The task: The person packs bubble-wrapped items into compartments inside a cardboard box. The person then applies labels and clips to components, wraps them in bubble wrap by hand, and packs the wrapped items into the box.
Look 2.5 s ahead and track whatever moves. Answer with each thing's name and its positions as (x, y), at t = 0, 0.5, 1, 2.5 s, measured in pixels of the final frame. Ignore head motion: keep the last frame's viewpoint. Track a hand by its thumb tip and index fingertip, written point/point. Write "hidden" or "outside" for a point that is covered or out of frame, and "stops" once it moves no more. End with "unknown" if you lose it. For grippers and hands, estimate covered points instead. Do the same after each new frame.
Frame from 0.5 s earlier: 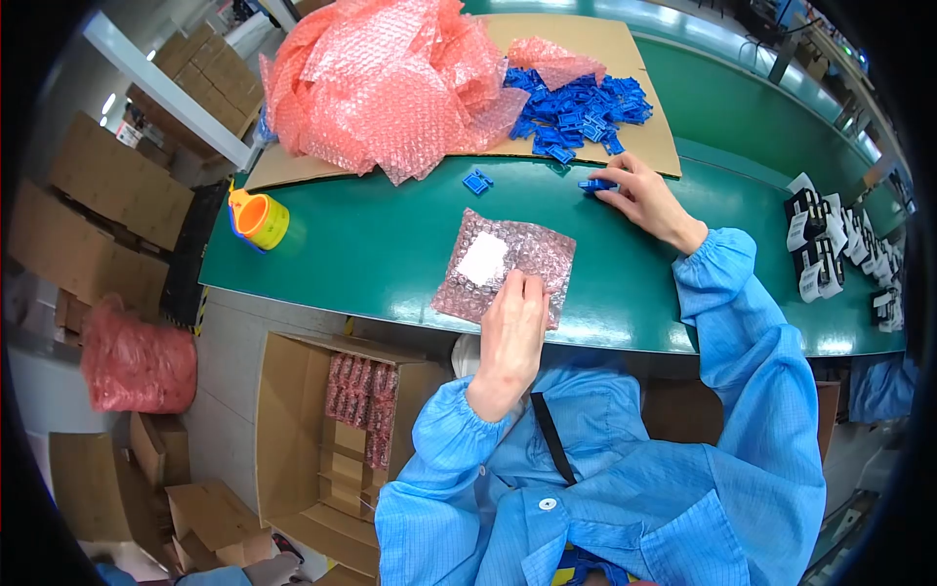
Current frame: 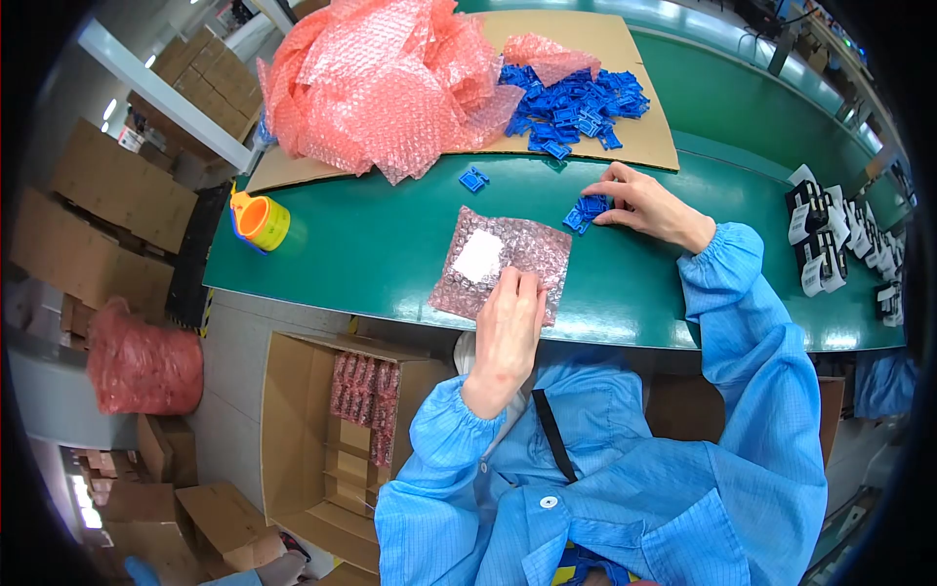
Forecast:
pink bubble-wrap pouch with white-labelled component: (498, 266) (498, 268) (482, 264) (443, 189)
blue plastic clip: (594, 205) (583, 256) hidden hidden
right hand: (600, 226)/(589, 197) (598, 258)/(594, 251) (533, 303)/(535, 293) (489, 172)/(493, 159)

